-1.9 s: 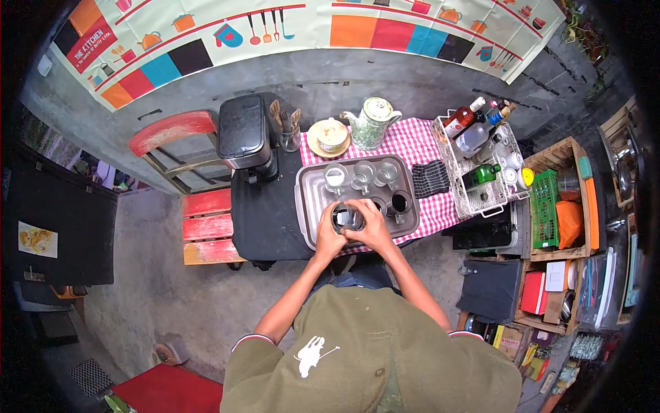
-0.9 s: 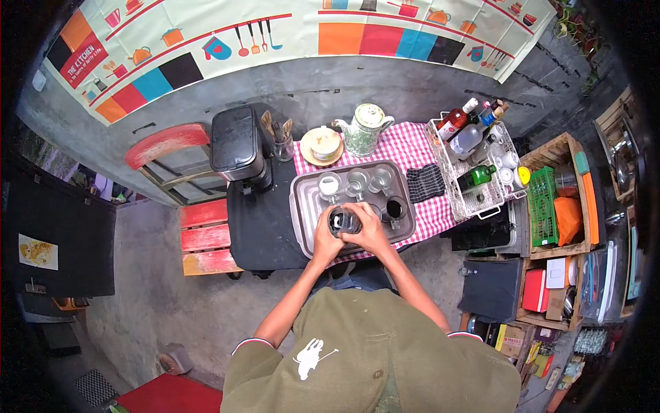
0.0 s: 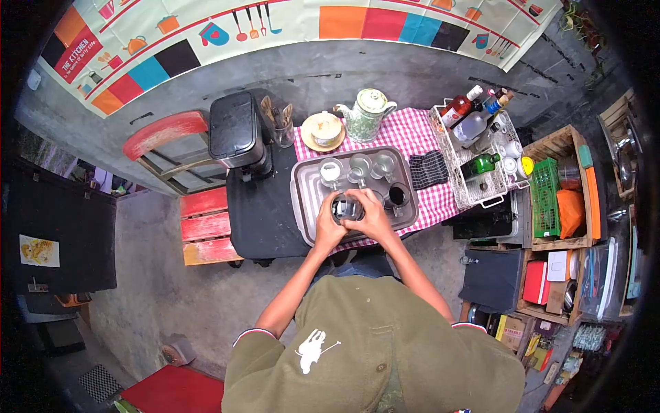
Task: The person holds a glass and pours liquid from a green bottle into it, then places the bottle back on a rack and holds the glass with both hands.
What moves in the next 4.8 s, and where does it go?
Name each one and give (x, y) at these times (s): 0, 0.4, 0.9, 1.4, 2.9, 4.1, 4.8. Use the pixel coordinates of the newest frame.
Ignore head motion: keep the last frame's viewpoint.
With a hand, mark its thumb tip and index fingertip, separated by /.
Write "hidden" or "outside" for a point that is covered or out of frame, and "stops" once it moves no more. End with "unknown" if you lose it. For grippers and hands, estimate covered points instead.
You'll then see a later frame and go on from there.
small clear shot glass: (352, 208) (352, 208) (352, 210) (352, 211) (353, 210) (352, 220) (354, 231)
glass mug with dark drink: (340, 210) (341, 209) (341, 211) (340, 213) (342, 212) (342, 222) (342, 231)
left hand: (351, 221)/(337, 193) (353, 220)/(337, 192) (352, 222)/(337, 193) (351, 223)/(336, 195) (356, 223)/(339, 196) (358, 235)/(338, 207) (359, 246)/(339, 217)
right hand: (345, 222)/(349, 192) (346, 223)/(349, 192) (346, 224)/(348, 194) (345, 225)/(347, 195) (349, 225)/(349, 197) (345, 234)/(358, 208) (343, 245)/(358, 218)

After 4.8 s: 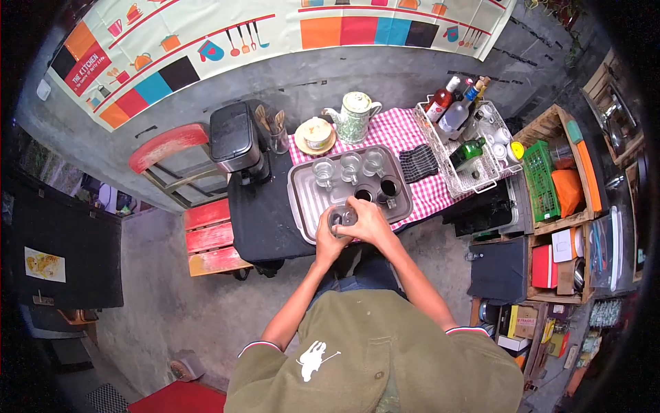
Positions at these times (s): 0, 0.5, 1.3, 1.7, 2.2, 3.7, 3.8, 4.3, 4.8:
small clear shot glass: (346, 217) (349, 219) (352, 208) (359, 205) (373, 199) (376, 186) (377, 186) (386, 196) (418, 206)
glass mug with dark drink: (336, 221) (337, 226) (336, 218) (334, 217) (335, 208) stops
left hand: (354, 234)/(332, 208) (354, 236)/(333, 210) (353, 227)/(331, 202) (351, 224)/(328, 202) (350, 214)/(328, 196) (350, 210)/(322, 195) (351, 211)/(319, 196) (343, 223)/(315, 205) (419, 227)/(409, 192)
right hand: (337, 230)/(349, 205) (340, 226)/(355, 210) (344, 214)/(353, 203) (350, 208)/(356, 197) (370, 203)/(373, 194) (374, 186)/(377, 180) (374, 187)/(378, 180) (378, 203)/(391, 189) (413, 219)/(419, 197)

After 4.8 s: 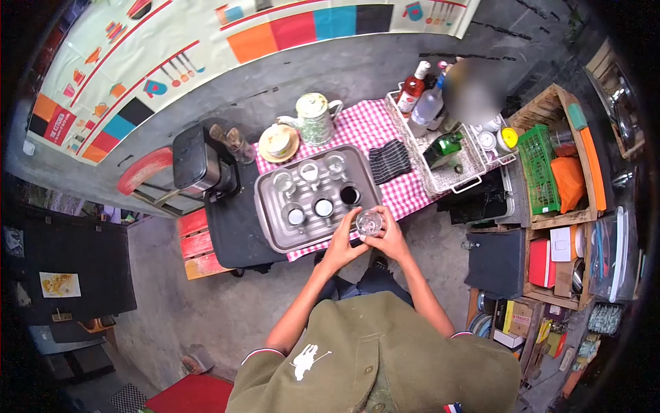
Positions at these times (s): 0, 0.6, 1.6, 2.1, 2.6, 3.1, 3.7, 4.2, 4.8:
small clear shot glass: (369, 222) (428, 215) (431, 168) (426, 162) (431, 166) (430, 168) (430, 167) (433, 167) (437, 166)
square green bottle: (443, 149) (443, 149) (443, 149) (443, 148) (439, 150) (438, 152) (439, 151) (453, 148) (464, 157)
left hand: (370, 245)/(358, 208) (436, 225)/(427, 204) (438, 177)/(429, 157) (432, 172)/(421, 148) (440, 170)/(422, 155) (441, 170)/(421, 158) (441, 168)/(421, 157) (446, 168)/(424, 157) (449, 169)/(428, 155)
right hand: (362, 237)/(371, 211) (424, 228)/(430, 204) (455, 168)/(462, 152) (450, 158)/(452, 129) (444, 161)/(443, 136) (441, 164)/(443, 140) (442, 161)/(444, 139) (460, 159)/(452, 133) (477, 167)/(460, 141)

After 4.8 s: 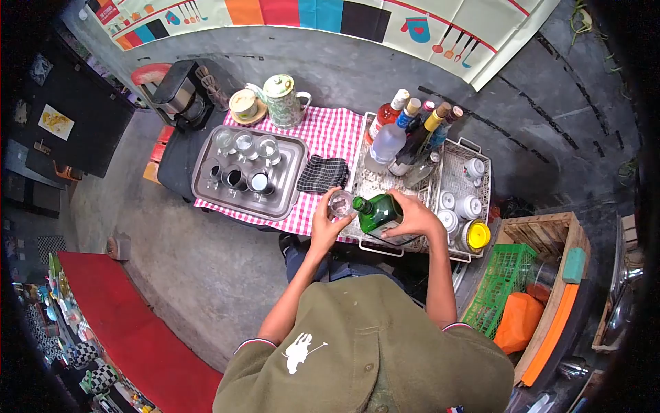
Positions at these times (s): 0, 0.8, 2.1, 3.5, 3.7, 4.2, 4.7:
small clear shot glass: (341, 204) (351, 209) (355, 215) stops
square green bottle: (384, 216) (395, 228) (399, 235) (402, 241) stops
left hand: (353, 216)/(339, 188) (362, 221)/(351, 192) (361, 227)/(355, 197) (362, 230)/(360, 201) stops
right hand: (385, 235)/(388, 196) (392, 241)/(395, 210) (394, 247)/(395, 218) (396, 250)/(395, 225) stops

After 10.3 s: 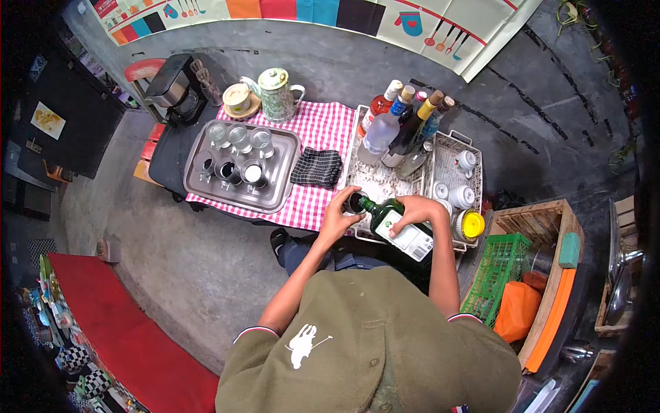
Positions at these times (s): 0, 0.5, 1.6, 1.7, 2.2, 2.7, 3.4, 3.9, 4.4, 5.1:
small clear shot glass: (354, 203) (356, 204) (355, 204) (355, 203) (355, 202) (354, 201) (345, 199) (338, 193) (330, 189) (325, 193)
square green bottle: (398, 228) (399, 229) (398, 228) (398, 228) (399, 227) (397, 228) (393, 222) (397, 197) (382, 189) (370, 182)
left hand: (362, 216)/(358, 188) (363, 217)/(360, 189) (362, 216)/(359, 189) (363, 216)/(360, 189) (364, 216)/(360, 188) (363, 215)/(358, 187) (357, 212)/(348, 183) (352, 207)/(340, 177) (345, 201)/(330, 172) (341, 203)/(325, 177)
right hand: (394, 235)/(395, 214) (395, 237)/(394, 215) (394, 235)/(392, 213) (395, 235)/(393, 214) (395, 234)/(394, 213) (393, 234)/(392, 211) (390, 233)/(392, 203) (390, 211)/(402, 176) (373, 197)/(389, 171) (359, 194)/(375, 170)

